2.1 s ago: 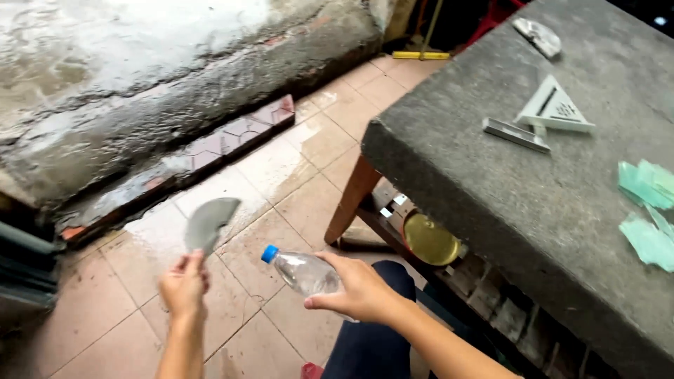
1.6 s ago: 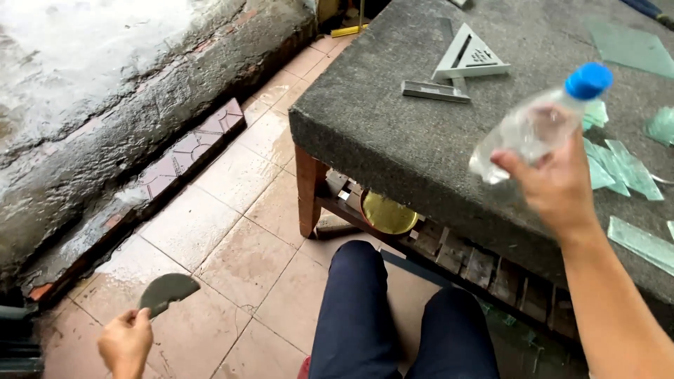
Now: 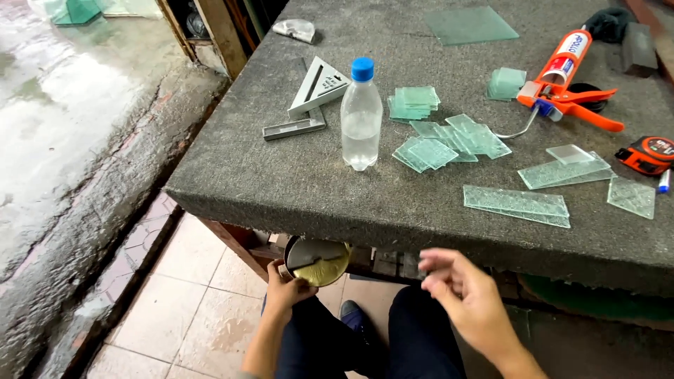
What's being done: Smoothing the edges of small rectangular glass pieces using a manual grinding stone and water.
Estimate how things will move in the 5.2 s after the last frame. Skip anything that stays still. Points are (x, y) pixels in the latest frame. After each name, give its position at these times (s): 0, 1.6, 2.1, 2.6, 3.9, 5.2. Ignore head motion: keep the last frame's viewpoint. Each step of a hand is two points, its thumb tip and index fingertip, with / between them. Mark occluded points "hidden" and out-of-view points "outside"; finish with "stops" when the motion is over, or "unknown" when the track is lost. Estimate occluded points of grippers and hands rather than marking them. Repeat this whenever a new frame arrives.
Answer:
gray half-round grinding stone: (314, 252) (344, 150) stops
round gold tin lid: (318, 260) (349, 163) stops
small rectangular glass piece: (432, 154) (432, 154) (432, 154) (419, 154) (356, 144) (347, 140)
left hand: (307, 282)/(288, 264) (338, 254)/(339, 251) unknown

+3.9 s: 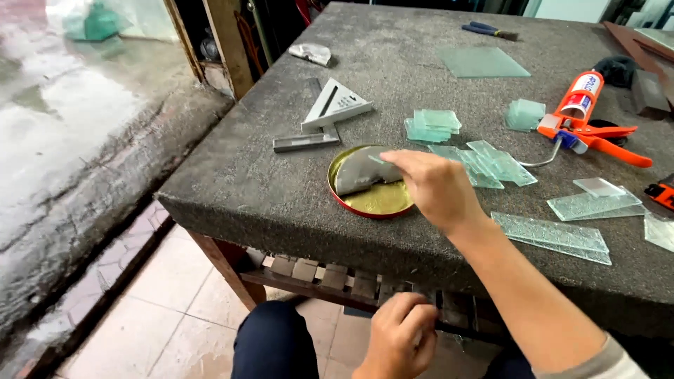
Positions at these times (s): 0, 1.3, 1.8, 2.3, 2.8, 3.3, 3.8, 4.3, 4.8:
gray half-round grinding stone: (363, 169) (363, 169) (363, 169) (363, 169) (363, 169) (363, 169) (364, 182) stops
small rectangular glass piece: (385, 162) (375, 158) (390, 152) (475, 159) (456, 156) (387, 172) (379, 171) stops
left hand: (424, 327)/(431, 315) (470, 361)/(480, 360) (463, 366)/(465, 366) (462, 336)/(477, 334) (323, 158)/(337, 156) (322, 159)/(331, 152) (351, 208)/(345, 156) (347, 203)/(348, 159) (347, 201)/(348, 158)
right hand: (398, 170)/(383, 155) (379, 154)/(381, 136) (397, 149)/(406, 124) (489, 159)/(492, 153) (468, 163)/(477, 164) (397, 187)/(396, 182) (390, 188)/(374, 173) (388, 190)/(373, 177) (387, 184)/(374, 178)

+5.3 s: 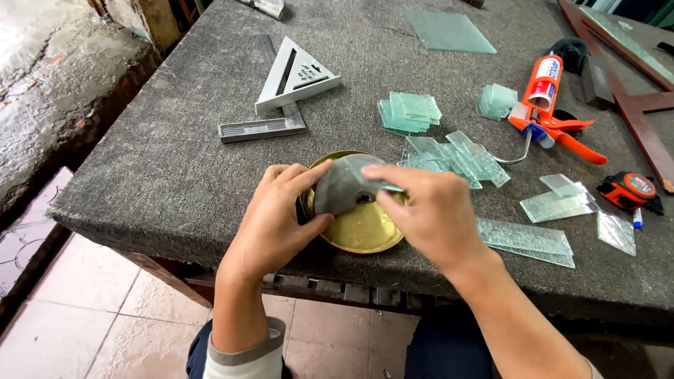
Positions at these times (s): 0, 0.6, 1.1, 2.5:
small rectangular glass piece: (371, 175) (387, 179) (413, 207) (410, 168)
right hand: (377, 191)/(364, 174) (406, 187)/(419, 172) (439, 214)/(461, 201) (420, 183)/(426, 165)

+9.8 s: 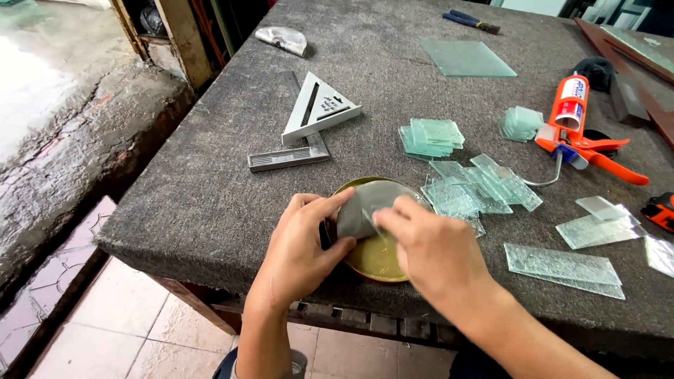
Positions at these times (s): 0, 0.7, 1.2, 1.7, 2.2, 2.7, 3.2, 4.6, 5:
gray half-round grinding stone: (371, 207) (366, 207) (371, 208) (378, 208) (378, 210) (382, 209) (384, 209) (319, 212) (375, 208)
round gold tin lid: (379, 230) (378, 229) (381, 231) (384, 229) (384, 230) (386, 232) (388, 234) (322, 229) (385, 231)
small rectangular glass piece: (381, 219) (389, 203) (396, 207) (401, 188) (400, 185) (423, 155) (461, 189) (466, 200) (412, 207)
left hand: (350, 243)/(351, 190) (348, 243)/(344, 192) (349, 242)/(345, 191) (350, 245)/(346, 191) (349, 244)/(347, 191) (350, 247)/(347, 195) (351, 244)/(354, 188) (286, 222)/(296, 190) (348, 241)/(351, 187)
right hand: (398, 226)/(380, 228) (411, 208)/(388, 207) (416, 207)/(391, 202) (401, 179)/(396, 164) (397, 174)/(390, 158) (424, 148)/(427, 131) (472, 196)/(492, 152) (479, 201)/(489, 171) (422, 209)/(415, 187)

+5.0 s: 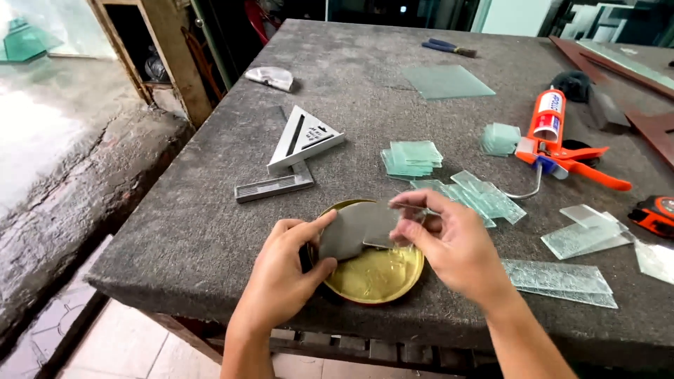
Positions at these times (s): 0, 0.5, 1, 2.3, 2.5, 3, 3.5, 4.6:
small rectangular glass piece: (390, 226) (374, 203) (371, 206) (371, 192) (371, 191) (368, 206) (369, 206) (366, 234)
right hand: (399, 227)/(391, 207) (375, 204)/(371, 193) (374, 202)/(371, 189) (374, 199)/(369, 186) (373, 199)/(369, 186) (370, 204)/(365, 190) (372, 202)/(372, 189) (377, 238)/(388, 238)

